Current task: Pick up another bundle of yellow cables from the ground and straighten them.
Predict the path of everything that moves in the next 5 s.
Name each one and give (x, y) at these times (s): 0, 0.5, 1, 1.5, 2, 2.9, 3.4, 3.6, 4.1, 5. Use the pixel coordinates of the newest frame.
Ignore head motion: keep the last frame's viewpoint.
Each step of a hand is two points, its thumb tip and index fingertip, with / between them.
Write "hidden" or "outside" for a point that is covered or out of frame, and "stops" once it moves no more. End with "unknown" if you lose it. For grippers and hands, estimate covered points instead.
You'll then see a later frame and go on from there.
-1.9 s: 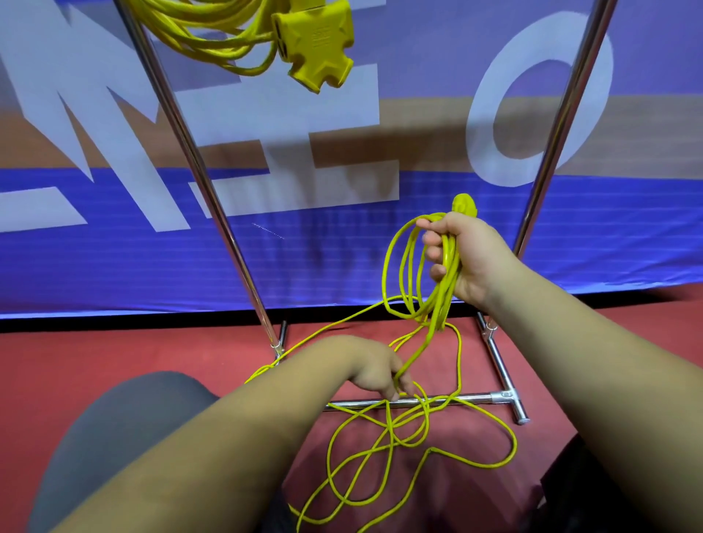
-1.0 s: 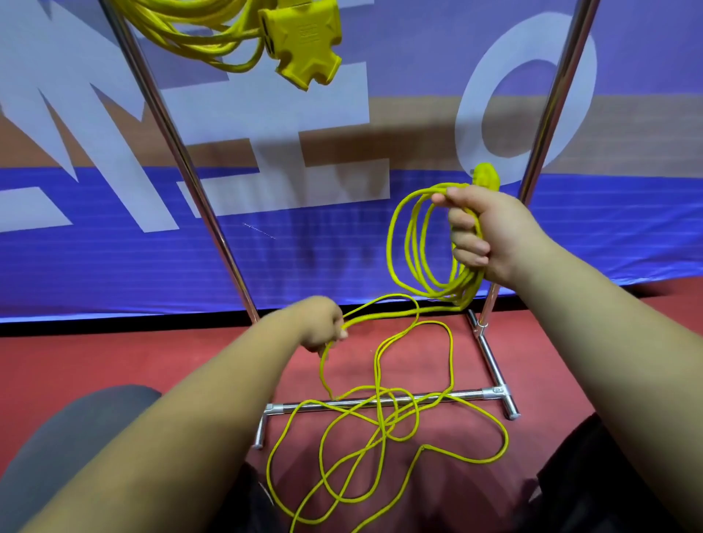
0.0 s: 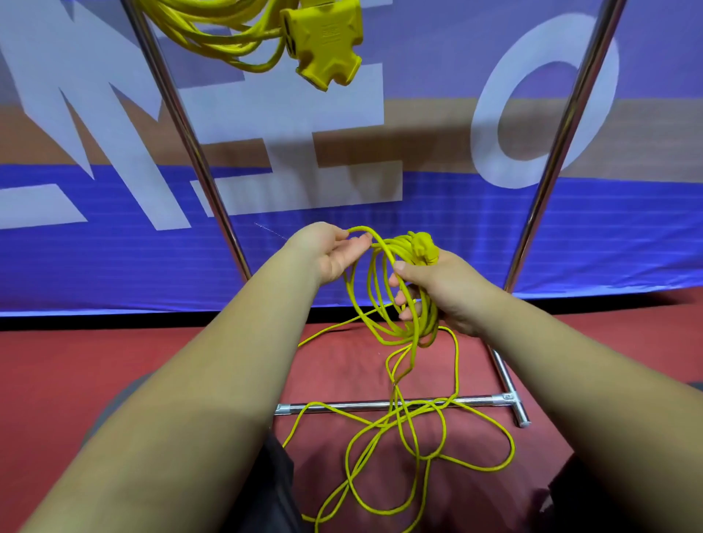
yellow extension cable: (415, 313) (448, 288) (464, 292) (446, 301) (443, 296) (400, 296) (421, 326) (426, 330) (432, 326) (443, 322)
left hand: (349, 242)/(356, 243) (437, 339)/(425, 335) (449, 301)/(448, 308) (397, 368)/(401, 373) (374, 406)/(389, 410) (347, 235)/(355, 237) (342, 242)/(348, 246) (340, 245)/(349, 249) (379, 260)/(393, 246) (390, 291)/(369, 265)
right hand: (393, 265)/(392, 270) (461, 215)/(454, 214) (471, 221)/(456, 232) (450, 216)/(443, 224) (450, 198)/(441, 207) (394, 254)/(410, 271) (393, 252)/(395, 282) (401, 234)/(399, 270) (396, 229)/(394, 272) (418, 226)/(433, 247)

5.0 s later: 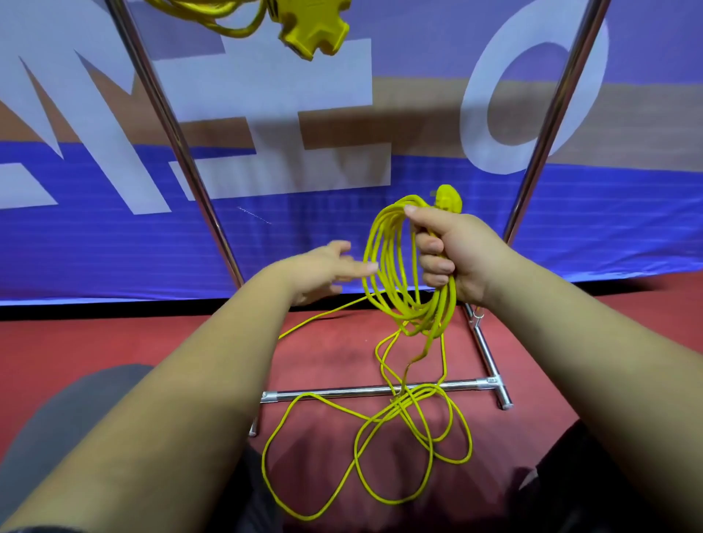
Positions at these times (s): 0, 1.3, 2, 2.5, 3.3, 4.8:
yellow extension cable: (431, 306) (452, 273) (399, 300) (420, 304) (432, 303) (418, 292)
left hand: (377, 275)/(356, 250) (360, 228)/(364, 239) (344, 212)/(351, 210) (370, 243)/(366, 236) (371, 233)/(366, 230) (360, 221)/(359, 228)
right hand: (406, 208)/(422, 230) (438, 187)/(469, 214) (374, 239)/(366, 265) (410, 183)/(397, 231) (401, 210)/(407, 228) (389, 251)/(403, 264)

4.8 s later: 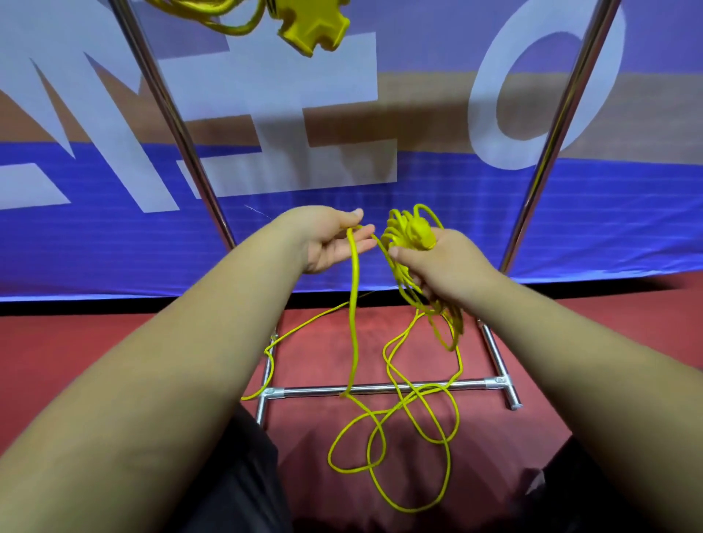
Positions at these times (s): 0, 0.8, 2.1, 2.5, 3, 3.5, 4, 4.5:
yellow extension cable: (423, 291) (416, 300) (438, 289) (437, 286) (449, 290) (455, 295) (467, 279) (434, 307)
left hand: (364, 219)/(364, 226) (368, 285)/(373, 293) (420, 308)/(410, 307) (393, 347)/(394, 317) (369, 378)/(376, 378) (344, 314)/(353, 320) (371, 215)/(391, 197) (334, 198)/(354, 183)
right hand: (394, 249)/(408, 263) (403, 237)/(398, 242) (420, 215)/(417, 223) (432, 212)/(430, 219) (449, 199)/(450, 207) (459, 193)/(466, 202) (448, 219)/(447, 225) (399, 244)/(401, 264)

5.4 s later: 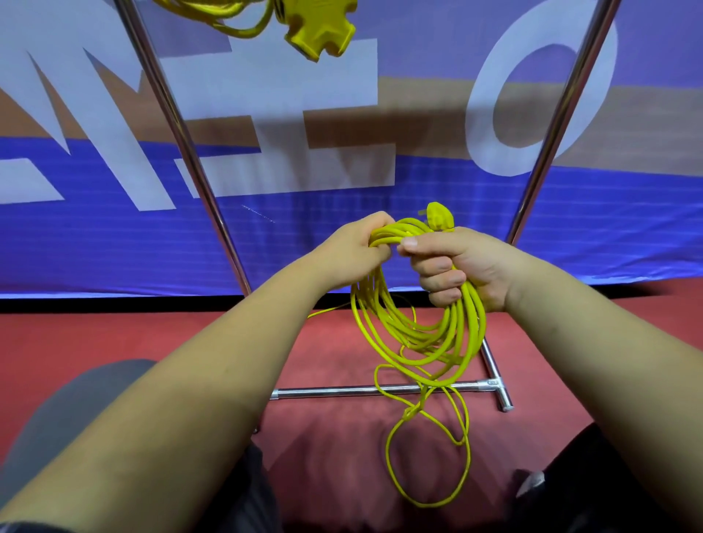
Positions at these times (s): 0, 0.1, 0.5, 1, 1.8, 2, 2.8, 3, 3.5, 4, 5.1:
yellow extension cable: (450, 324) (451, 324) (449, 290) (452, 261) (481, 260) (477, 261) (452, 303) (449, 308) (465, 289) (433, 292) (443, 306)
left hand: (388, 249)/(392, 242) (385, 249)/(390, 243) (386, 216)/(385, 194) (398, 370)/(413, 327) (404, 261)/(405, 266) (386, 276)/(392, 268) (322, 241)/(337, 237) (327, 238)/(330, 244) (346, 256)/(357, 270) (373, 240)/(384, 247) (372, 219)/(366, 216)
right hand: (399, 243)/(412, 253) (399, 257)/(422, 260) (408, 223)/(401, 218) (472, 187)/(485, 184) (484, 184)/(490, 198) (475, 189)/(483, 204) (448, 236)/(442, 238) (444, 249)/(438, 253) (450, 244)/(466, 253) (431, 261)/(435, 261) (405, 254)/(418, 265)

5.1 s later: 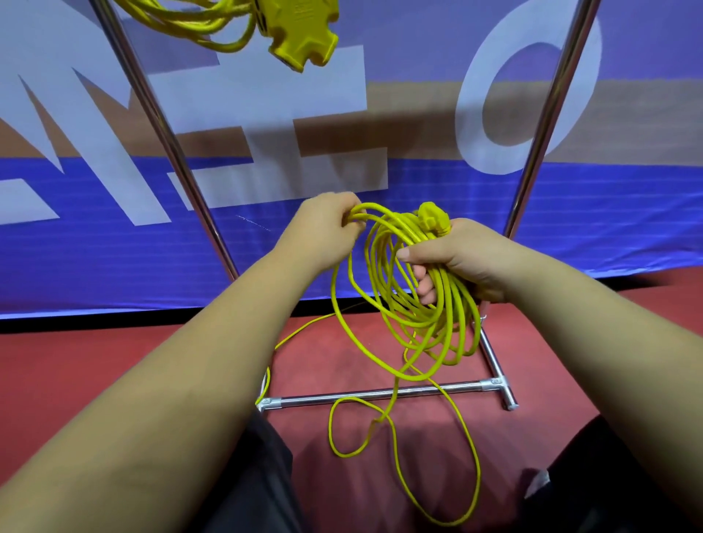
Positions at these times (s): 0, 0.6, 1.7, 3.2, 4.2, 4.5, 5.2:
yellow extension cable: (439, 308) (441, 300) (439, 293) (462, 297) stops
left hand: (365, 223)/(359, 221) (362, 213)/(345, 219) (377, 204)/(381, 199) (360, 208)/(394, 190) (392, 287)/(388, 270) (382, 259)/(396, 208) (387, 233)/(421, 185)
right hand: (399, 258)/(413, 268) (412, 251)/(403, 256) (406, 228)/(406, 244) (475, 155)/(434, 227) (427, 200)/(437, 221) (430, 224)/(441, 231) (425, 222)/(428, 230)

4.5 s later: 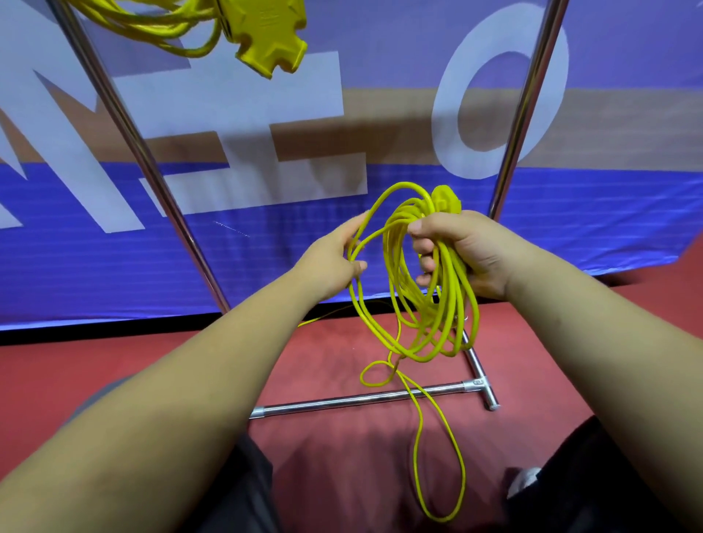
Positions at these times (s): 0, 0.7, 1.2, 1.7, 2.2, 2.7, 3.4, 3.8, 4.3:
yellow extension cable: (442, 297) (438, 300) (444, 309) (469, 307) (486, 298) (450, 281) (432, 289) (436, 291) (430, 310)
left hand: (361, 265)/(374, 213) (365, 239)/(397, 191) (378, 237)/(373, 239) (392, 395)/(414, 369) (376, 378)/(365, 392) (372, 251)/(371, 241) (267, 273)/(264, 263) (317, 264)/(333, 267) (308, 234)/(321, 241)
right hand: (405, 230)/(416, 238) (400, 229)/(403, 237) (410, 224)/(415, 227) (445, 221)/(445, 225) (456, 223)/(457, 226) (416, 223)/(434, 233) (402, 219)/(412, 228) (402, 226)/(419, 243) (390, 243)/(406, 248)

